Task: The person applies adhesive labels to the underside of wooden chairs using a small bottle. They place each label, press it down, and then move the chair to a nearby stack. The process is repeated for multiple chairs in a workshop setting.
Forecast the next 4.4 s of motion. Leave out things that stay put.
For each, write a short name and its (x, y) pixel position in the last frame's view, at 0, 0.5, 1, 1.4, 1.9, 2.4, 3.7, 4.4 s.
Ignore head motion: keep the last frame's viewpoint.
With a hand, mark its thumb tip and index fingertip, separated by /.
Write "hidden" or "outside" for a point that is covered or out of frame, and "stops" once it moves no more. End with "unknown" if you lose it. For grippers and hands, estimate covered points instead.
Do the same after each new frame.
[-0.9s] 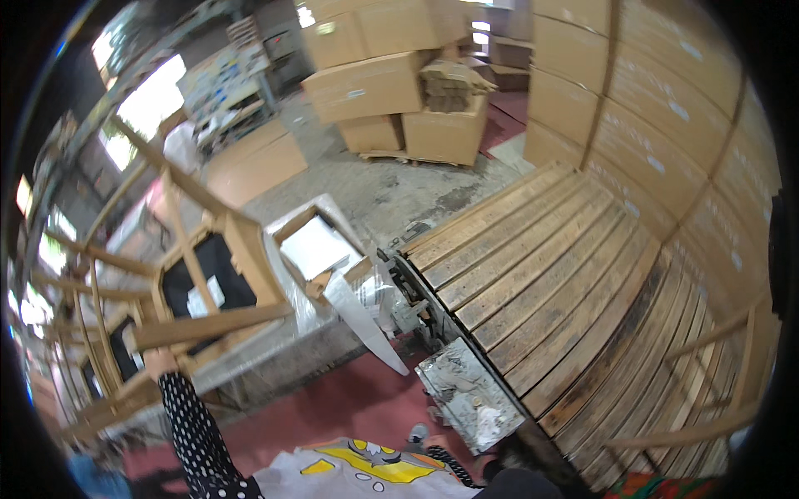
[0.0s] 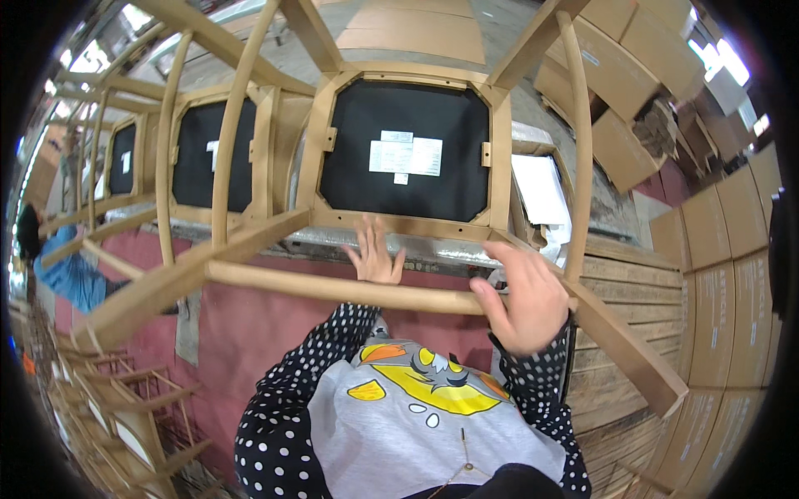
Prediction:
wooden chair with black seat underside: (406, 156) (383, 138) (380, 150) (374, 157) (365, 165) (282, 221) (297, 214) (304, 216)
left hand: (404, 250)/(376, 218) (445, 168)/(419, 133) (402, 195)/(382, 162) (351, 292)/(334, 273) (339, 340)/(326, 334) (333, 352)/(321, 351) (344, 363)/(333, 365) (180, 485)/outside
right hand: (482, 290)/(501, 266) (498, 284)/(510, 270) (516, 279)/(522, 253) (515, 270)/(521, 257) (508, 253)/(512, 243) (272, 302)/(273, 241) (283, 286)/(260, 234) (277, 286)/(259, 233)

